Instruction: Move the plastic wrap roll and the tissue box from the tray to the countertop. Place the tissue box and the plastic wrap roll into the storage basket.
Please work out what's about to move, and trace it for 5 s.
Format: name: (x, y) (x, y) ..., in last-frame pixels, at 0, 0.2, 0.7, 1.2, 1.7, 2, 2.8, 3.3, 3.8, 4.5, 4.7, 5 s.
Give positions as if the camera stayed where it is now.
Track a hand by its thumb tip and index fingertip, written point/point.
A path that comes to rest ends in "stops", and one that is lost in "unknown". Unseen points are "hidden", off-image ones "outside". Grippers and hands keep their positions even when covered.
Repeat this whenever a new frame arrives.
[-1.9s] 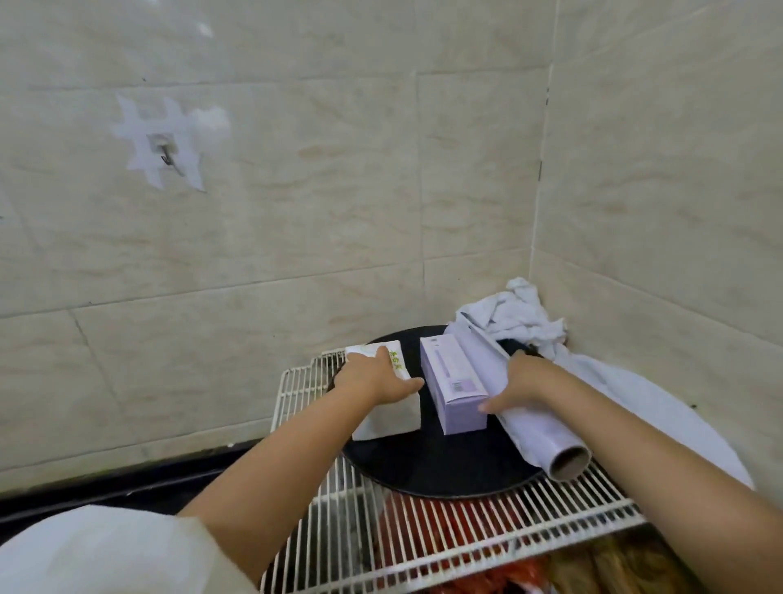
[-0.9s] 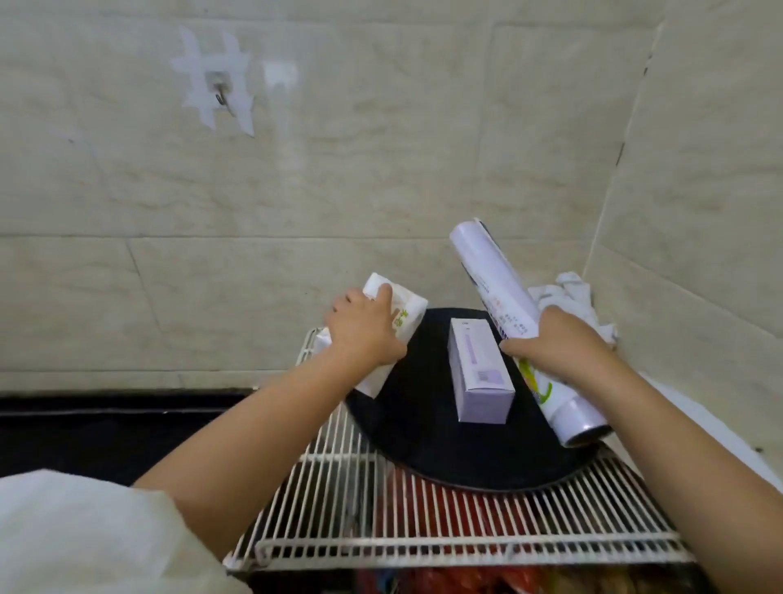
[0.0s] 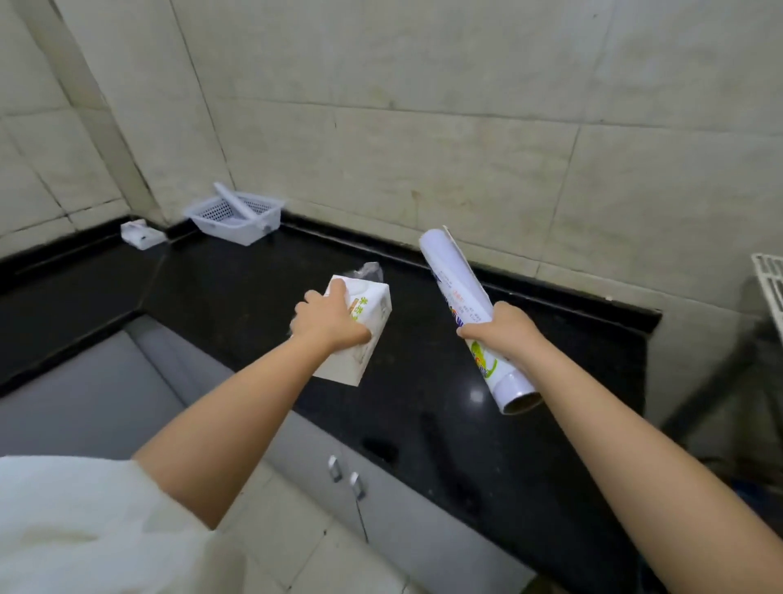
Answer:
full white tissue pack: (355, 328) (330, 330) (413, 312) stops
thick plastic wrap roll: (476, 318) (440, 324) (475, 330) (472, 335) stops
white paper label sheet: (473, 314) (439, 319) (475, 327) (473, 330) (483, 335) stops
purple cardboard box: outside outside outside outside outside outside outside outside outside (429, 407) (426, 404) (420, 404)
left hand: (366, 334)/(338, 292) (341, 336)/(316, 300) (424, 321)/(410, 295) (424, 324)/(407, 301) (466, 313)/(464, 302) (593, 358)/(592, 340) outside outside (726, 354)/(670, 326) (316, 433)/(297, 414) (317, 423)/(303, 403) (343, 382)/(331, 354)
right hand: (456, 333)/(478, 325) (424, 336)/(445, 330) (464, 341)/(488, 341) (463, 351)/(483, 349) (511, 340)/(545, 340) (672, 362)/(717, 373) outside outside outside (433, 433)/(442, 392) (428, 436)/(440, 402) (408, 372)/(427, 362)

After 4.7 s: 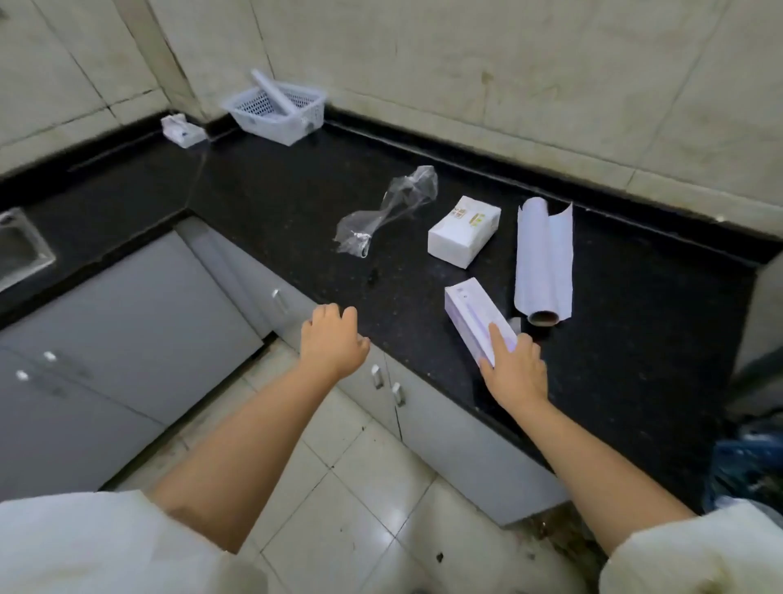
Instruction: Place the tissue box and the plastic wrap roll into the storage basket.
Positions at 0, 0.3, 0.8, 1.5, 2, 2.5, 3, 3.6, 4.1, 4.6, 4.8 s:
full white tissue pack: (464, 231) (464, 231) (465, 227) (353, 154) (172, 138) (180, 123) (204, 134) (173, 131) stops
purple cardboard box: (481, 323) (475, 323) (459, 293) stops
opened crumpled tissue pack: (184, 130) (184, 130) (184, 130) (184, 130) (184, 130) (184, 130) (181, 132) (144, 143) (161, 149) (147, 132) (149, 140)
left hand: (365, 333)/(349, 311) (391, 293)/(379, 263) (383, 211)/(376, 190) (303, 163)/(297, 150) (114, 154)/(103, 146) (132, 143)/(126, 140) (182, 136)/(182, 139) (123, 147)/(126, 153) (156, 154)/(158, 155) (145, 133)/(147, 134) (146, 118)/(151, 111)
right hand: (480, 356)/(496, 323) (463, 288)/(485, 279) (430, 225)/(481, 211) (334, 153)/(371, 132) (156, 142)/(183, 115) (167, 125)/(189, 106) (194, 136)/(209, 116) (163, 133)/(176, 117) (166, 123)/(175, 117) (166, 113)/(176, 104) (156, 108)/(171, 98)

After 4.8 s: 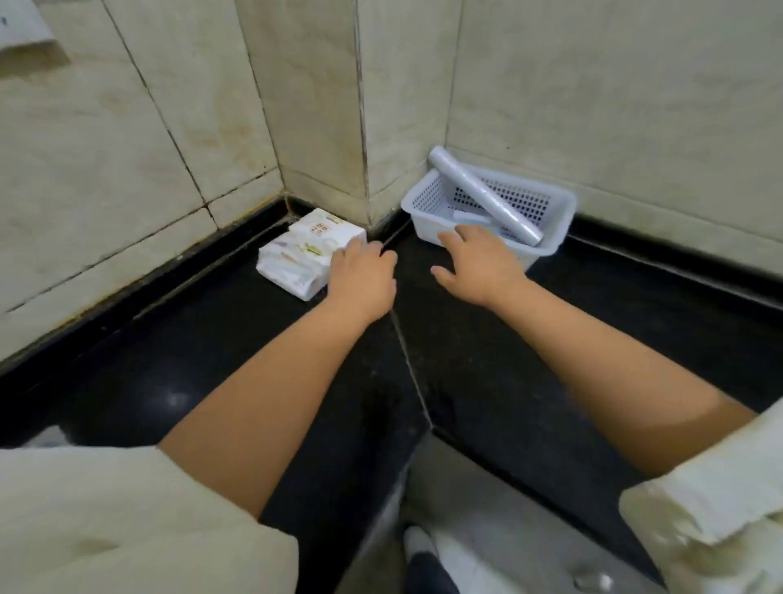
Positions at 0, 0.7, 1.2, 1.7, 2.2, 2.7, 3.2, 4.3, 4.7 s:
thick plastic wrap roll: outside outside outside outside outside outside (629, 436) (491, 351) (478, 352)
white paper label sheet: outside outside outside outside outside outside (597, 423) (483, 354) (475, 340)
left hand: (390, 277)/(384, 255) outside outside outside outside outside (534, 547)/(494, 492) (418, 319)/(419, 315) (406, 331)/(421, 312)
right hand: (429, 267)/(442, 238) outside outside outside outside outside (669, 497)/(663, 445) (503, 388)/(500, 345) (484, 369)/(482, 331)

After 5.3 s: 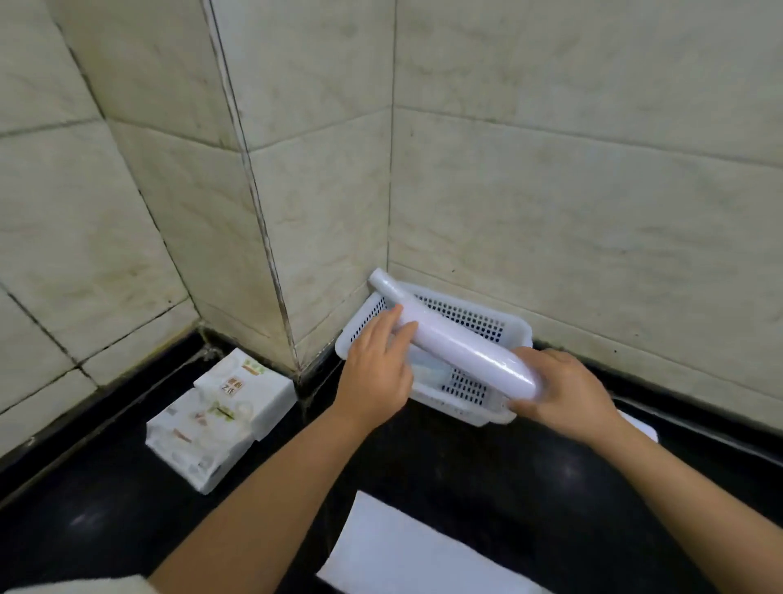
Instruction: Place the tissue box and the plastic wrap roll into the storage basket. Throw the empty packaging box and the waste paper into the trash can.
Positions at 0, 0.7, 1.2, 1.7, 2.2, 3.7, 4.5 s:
thick plastic wrap roll: (462, 347) (461, 261) (433, 312) (442, 315) stops
thin plastic wrap roll: (398, 294) (433, 335) (418, 327) (419, 321) (433, 335) stops
left hand: (393, 378)/(401, 339) (400, 321)/(407, 297) (384, 352)/(391, 328) (395, 326)/(397, 293) (438, 350)/(435, 335) outside outside
right hand: (504, 403)/(504, 352) (460, 289)/(466, 263) (437, 324)/(440, 305) (448, 336)/(451, 312) (505, 347)/(507, 315) unknown

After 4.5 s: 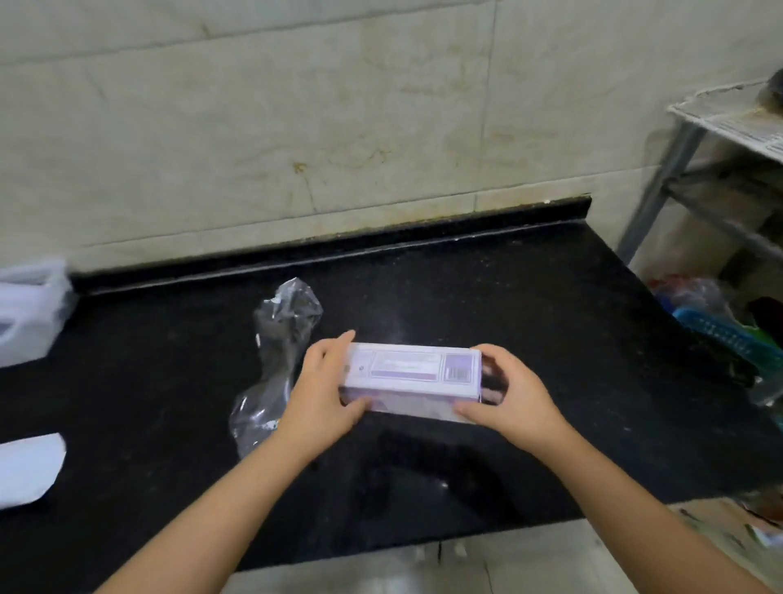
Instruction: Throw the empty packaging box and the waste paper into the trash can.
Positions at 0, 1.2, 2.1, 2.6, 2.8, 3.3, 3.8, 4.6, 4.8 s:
purple cardboard box: (411, 380) outside outside outside outside outside outside outside outside
left hand: (369, 396)/(349, 325) outside outside outside outside outside outside outside outside
right hand: (451, 407)/(455, 358) outside outside outside outside outside outside outside outside

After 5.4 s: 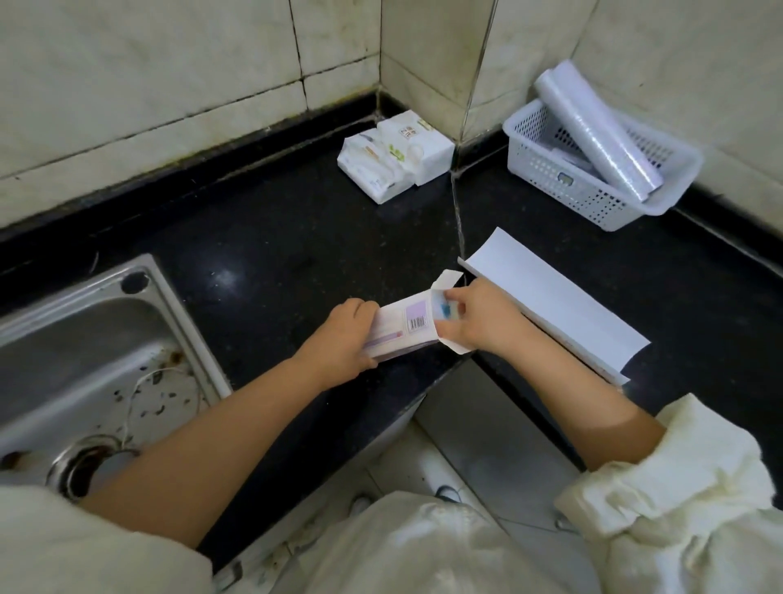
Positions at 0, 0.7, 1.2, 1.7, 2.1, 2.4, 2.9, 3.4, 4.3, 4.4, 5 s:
purple cardboard box: (401, 326) (417, 285) (386, 325) (386, 325) hidden hidden hidden hidden hidden hidden hidden
white folded plastic bags: (445, 309) (487, 270) (499, 272) (591, 238) (641, 189) (650, 151) (684, 155) (663, 146) (555, 157) (554, 162) (559, 185)
bluish folded plastic bags: hidden hidden hidden hidden (611, 124) (587, 155) (560, 190) (566, 189) (560, 156) (554, 165) (556, 187)
left hand: (379, 362)/(378, 310) (391, 302)/(393, 261) (458, 301)/(462, 213) (529, 244)/(543, 230) (594, 181)/(607, 169) (621, 163)/(628, 120) (570, 171)/(566, 156) (545, 186)/(554, 181) (537, 135)/(543, 138) (538, 140)/(550, 134) (542, 169)/(541, 167)
right hand: (428, 318)/(439, 286) (490, 266)/(531, 269) (539, 275)/(560, 282) (610, 249)/(628, 224) (649, 194)/(677, 183) (672, 172)/(690, 162) (683, 178)/(701, 173) (668, 169)/(687, 159) (574, 182)/(574, 168) (566, 194)/(560, 187) (580, 197)/(569, 197)

